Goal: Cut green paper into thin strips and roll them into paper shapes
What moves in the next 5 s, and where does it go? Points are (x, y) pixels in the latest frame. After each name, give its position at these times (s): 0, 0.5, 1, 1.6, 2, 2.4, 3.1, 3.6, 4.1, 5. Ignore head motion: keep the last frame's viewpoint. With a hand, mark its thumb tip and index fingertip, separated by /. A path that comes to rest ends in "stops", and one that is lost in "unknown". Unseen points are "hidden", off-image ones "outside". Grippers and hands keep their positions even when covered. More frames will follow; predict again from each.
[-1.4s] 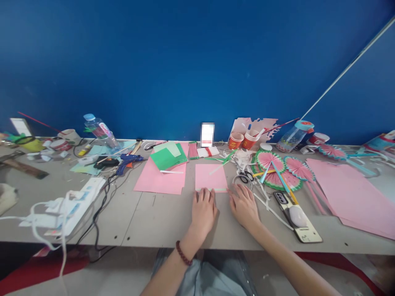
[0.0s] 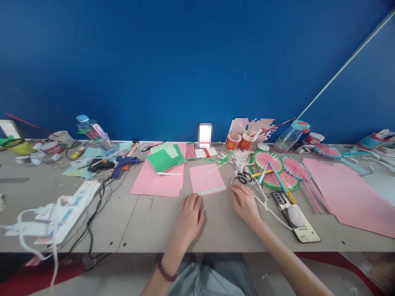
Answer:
thin white tape roll: (240, 183) (241, 181) (222, 196) (217, 199) (215, 202) (215, 203) (217, 208) (215, 208) (215, 213) (235, 200)
left hand: (201, 209)/(203, 198) (200, 209)/(203, 197) (203, 209)/(206, 202) (194, 200)/(196, 192) (204, 211)/(208, 201) (205, 213)/(208, 209) (210, 222)/(211, 226) (203, 215)/(207, 213) (215, 239)/(226, 236) (198, 213)/(193, 205)
right hand: (234, 193)/(228, 188) (241, 189)/(240, 189) (228, 205)/(224, 199) (219, 212)/(212, 205) (214, 217)/(207, 207) (214, 218)/(208, 210) (218, 215)/(213, 208) (216, 217)/(212, 209) (218, 212)/(215, 220) (227, 207)/(225, 206)

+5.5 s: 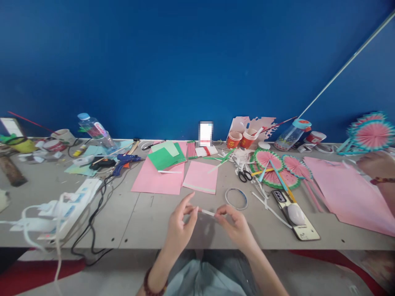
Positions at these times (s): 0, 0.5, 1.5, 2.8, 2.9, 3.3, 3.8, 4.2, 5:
short white tape strip: (208, 212) (219, 200) (199, 194) stops
left hand: (194, 209)/(191, 193) (200, 204)/(199, 193) (196, 212)/(199, 203) (198, 212)/(201, 202) (198, 212)/(201, 202) (197, 213)/(201, 203) (197, 212)/(201, 200) (200, 211)/(202, 196) (200, 211)/(202, 196)
right hand: (218, 212)/(219, 217) (227, 201)/(225, 207) (206, 191)/(204, 195) (203, 191)/(203, 194) (203, 191)/(203, 194) (204, 191)/(203, 194) (204, 192)/(204, 194) (205, 192)/(206, 192) (215, 206)/(205, 197)

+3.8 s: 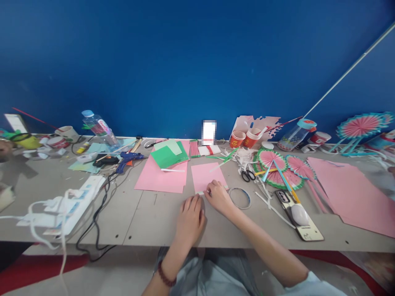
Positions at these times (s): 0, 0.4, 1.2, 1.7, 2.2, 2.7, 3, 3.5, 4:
thin white tape roll: (239, 198) (239, 198) (239, 198) (239, 198) (242, 195) (226, 206) (226, 208) (220, 221) (221, 225)
left hand: (200, 210)/(204, 199) (203, 209)/(205, 195) (203, 209)/(204, 194) (201, 208)/(203, 194) (205, 209)/(209, 202) (218, 215)/(223, 206) (217, 217)/(222, 219) (210, 211)/(212, 214) (208, 209)/(210, 212)
right hand: (206, 191)/(207, 193) (208, 190)/(209, 191) (218, 205)/(208, 196) (236, 211)/(233, 210) (245, 207)/(241, 205) (229, 221)/(225, 218) (227, 223)/(223, 217) (224, 222)/(219, 212) (222, 224)/(220, 233)

